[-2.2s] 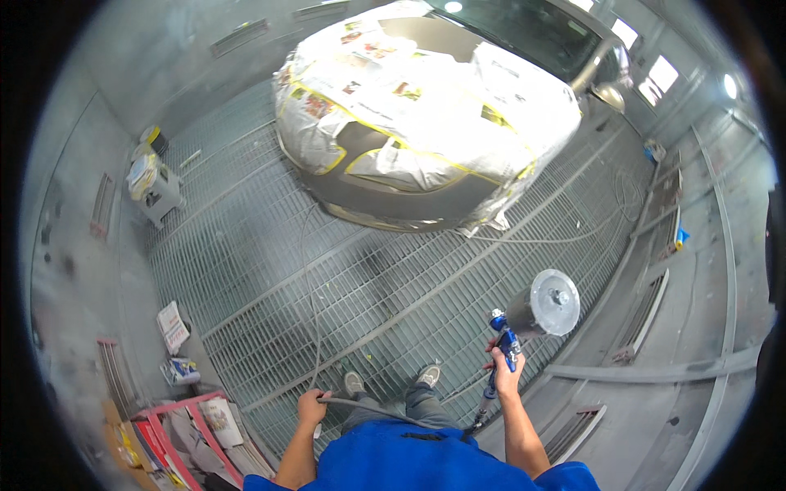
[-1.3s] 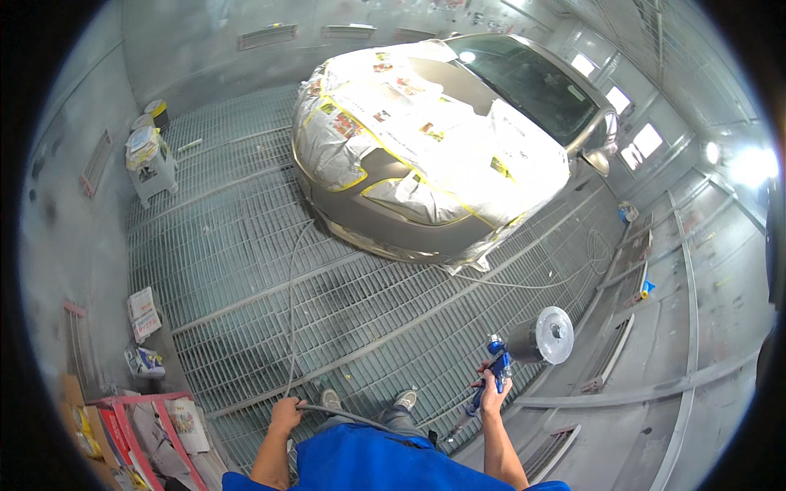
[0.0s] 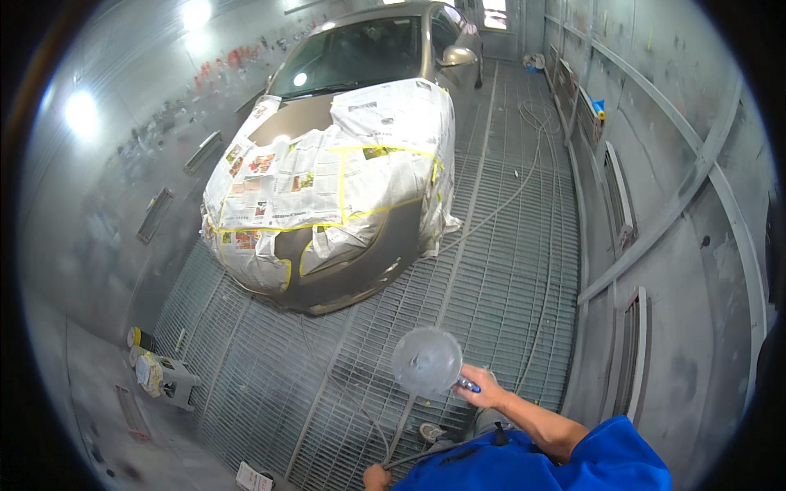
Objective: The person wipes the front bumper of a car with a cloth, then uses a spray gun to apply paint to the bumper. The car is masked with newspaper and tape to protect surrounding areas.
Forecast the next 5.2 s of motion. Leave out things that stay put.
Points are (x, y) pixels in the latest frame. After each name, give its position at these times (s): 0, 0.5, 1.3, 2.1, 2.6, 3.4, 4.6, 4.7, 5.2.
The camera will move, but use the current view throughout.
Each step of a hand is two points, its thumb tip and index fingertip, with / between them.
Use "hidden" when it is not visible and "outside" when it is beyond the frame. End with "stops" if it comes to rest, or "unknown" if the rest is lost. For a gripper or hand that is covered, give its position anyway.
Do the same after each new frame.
blue spray gun with grey paint cup: (436, 368) (530, 311) (497, 290) (358, 325) (294, 324) (308, 408) (386, 440) (389, 436) (389, 428)
long grey air hose: (418, 457) (417, 454) (414, 447) (362, 456) (313, 446) (271, 447) (285, 457) (284, 457) (286, 466)
left hand: (389, 471)/(384, 475) (393, 468)/(383, 470) (389, 467)/(385, 469) (348, 476)/(347, 479) (295, 464)/(294, 462) (247, 446)/(246, 443) (259, 456)/(252, 456) (259, 456)/(251, 457) (257, 464)/(250, 468)
right hand: (456, 390)/(449, 367) (516, 342)/(514, 333) (490, 331)/(487, 323) (366, 358)/(363, 346) (301, 349)/(296, 344) (295, 422)/(298, 416) (361, 452)/(367, 444) (362, 449)/(369, 439) (361, 444)/(369, 431)

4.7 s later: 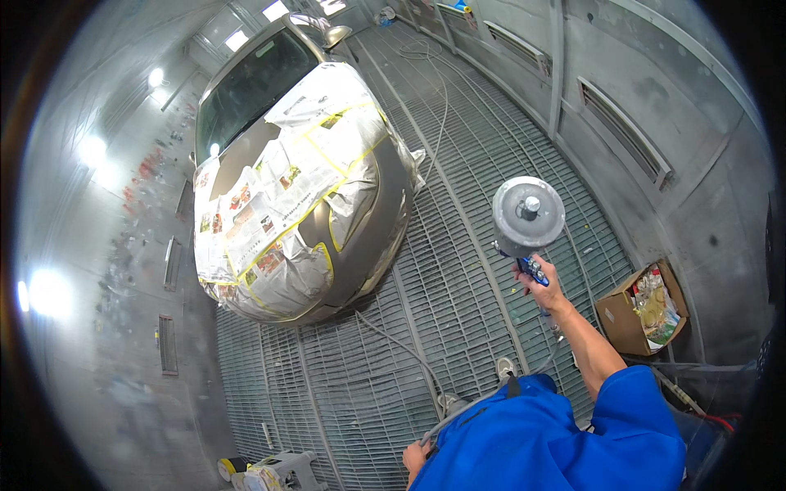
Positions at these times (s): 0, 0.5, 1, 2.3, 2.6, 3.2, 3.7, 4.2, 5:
blue spray gun with grey paint cup: (527, 237) (522, 217) (520, 209) (518, 214) (517, 219) (518, 214) (522, 230) (519, 255) (482, 296)
long grey air hose: (452, 416) (460, 422) (469, 423) (475, 421) (471, 422) (468, 424) (463, 425) (464, 430) (452, 441)
left hand: (430, 436)/(423, 448) (434, 446)/(431, 459) (442, 443)/(443, 455) (452, 449)/(449, 453) (451, 450)/(447, 452) (446, 453)/(442, 455) (438, 457)/(434, 458) (439, 461)/(436, 460) (435, 464)/(432, 467)
right hand: (520, 275)/(516, 260) (517, 261)/(511, 245) (517, 255)/(509, 249) (516, 262)/(511, 256) (517, 266)/(511, 261) (516, 261)/(510, 256) (521, 273)/(514, 267) (519, 299)/(514, 276) (487, 337)/(481, 326)

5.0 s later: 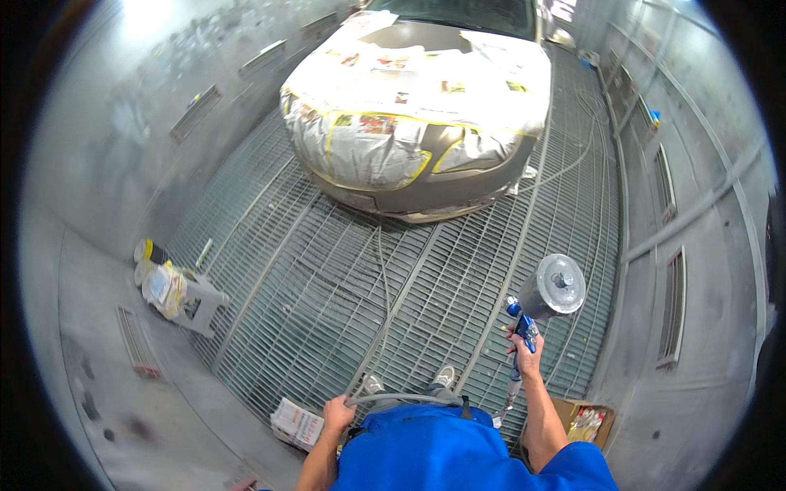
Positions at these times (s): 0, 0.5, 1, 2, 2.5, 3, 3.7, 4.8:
blue spray gun with grey paint cup: (538, 304) (464, 300) (453, 301) (571, 298) (593, 285) (590, 276) (527, 291) (328, 222)
long grey air hose: (387, 396) (382, 404) (379, 399) (381, 395) (380, 393) (383, 393) (368, 390) (270, 357)
left hand: (355, 404)/(349, 404) (350, 407)/(347, 417) (348, 401)/(344, 409) (348, 400)/(341, 404) (344, 400)/(338, 401) (347, 402)/(341, 402) (336, 401)/(332, 401) (252, 366)/(252, 378)
right hand: (513, 337)/(515, 325) (448, 330)/(449, 325) (440, 332)/(441, 325) (539, 328)/(541, 320) (560, 311)/(559, 304) (561, 304)/(559, 297) (497, 322)/(501, 311) (323, 253)/(328, 241)

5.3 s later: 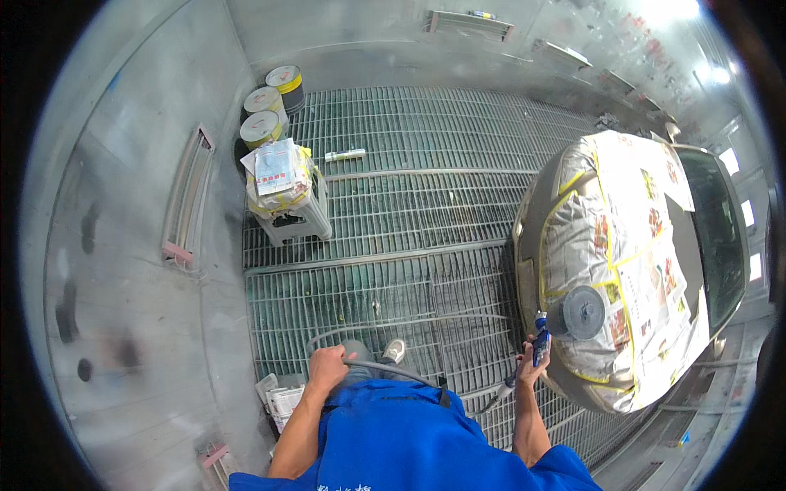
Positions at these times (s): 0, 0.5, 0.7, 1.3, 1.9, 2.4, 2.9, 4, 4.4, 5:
blue spray gun with grey paint cup: (559, 325) (548, 268) (543, 248) (520, 170) (514, 131) (453, 96) (453, 73) (449, 34) (461, 35) (442, 51)
long grey air hose: (382, 367) (373, 268) (360, 222) (373, 146) (428, 105) (423, 74) hidden hidden (487, 46) (469, 67)
left hand: (354, 354)/(339, 361) (351, 253)/(336, 256) (343, 208)/(328, 209) (359, 135)/(346, 134) (402, 93)/(407, 94) (362, 58)/(360, 59) (416, 52)/(414, 56) (457, 50)/(454, 52) (429, 53)/(429, 57) (448, 54)/(445, 56)
right hand: (531, 342)/(545, 333) (514, 283)/(533, 277) (503, 262)/(525, 257) (487, 172)/(501, 172) (486, 127)/(494, 130) (436, 89)/(439, 93) (439, 66)/(442, 69) (443, 32)/(453, 35) (453, 34)/(463, 36) (433, 46)/(438, 49)

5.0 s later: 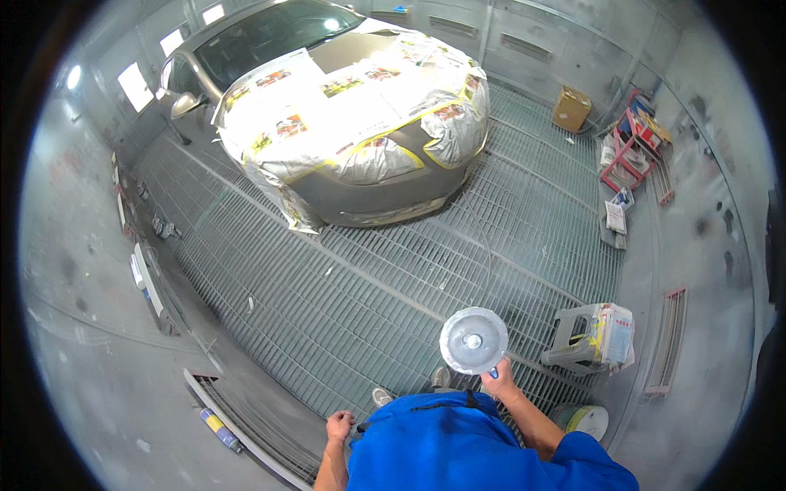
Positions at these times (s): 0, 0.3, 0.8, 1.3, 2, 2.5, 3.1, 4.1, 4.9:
blue spray gun with grey paint cup: (476, 346) (496, 339) (504, 333) (503, 334) (444, 337) (406, 360) (480, 329) (507, 321) (468, 341)
long grey air hose: (489, 276) (497, 268) (511, 264) (511, 262) (496, 275) (485, 269) (493, 258) (527, 247) (504, 268)
right hand: (478, 367)/(480, 354) (491, 362)/(494, 354) (500, 358)/(505, 348) (499, 358)/(503, 349) (454, 357)/(456, 347) (436, 362)/(430, 338) (478, 354)/(482, 342) (505, 347)/(514, 332) (476, 363)/(484, 346)

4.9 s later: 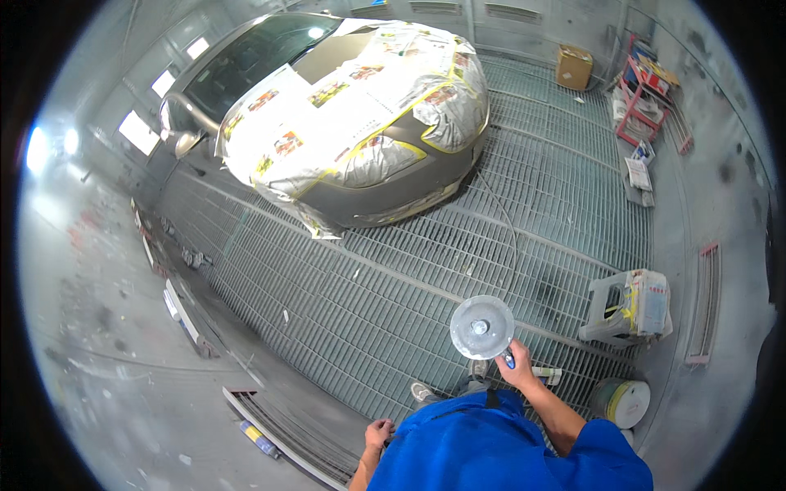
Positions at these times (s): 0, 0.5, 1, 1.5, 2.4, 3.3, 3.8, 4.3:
blue spray gun with grey paint cup: (485, 333) (466, 352) (429, 329) (387, 314) (305, 280) (291, 286) (308, 288) (296, 285)
long grey air hose: (515, 252) (486, 243) (432, 239) (390, 228) (360, 216) (303, 245) (297, 250) (314, 246)
left hand: (390, 420)/(391, 422) (395, 419)/(396, 420) (362, 418)/(366, 418) (345, 411)/(350, 412) (263, 296)/(264, 297) (252, 275)/(255, 277) (246, 266)/(248, 268) (245, 266)/(248, 269)
right hand: (495, 355)/(502, 337) (474, 371)/(474, 357) (437, 355)/(433, 345) (380, 339)/(379, 334) (303, 294)/(308, 285) (273, 290)/(279, 289) (288, 285)/(297, 284) (275, 288)/(284, 287)

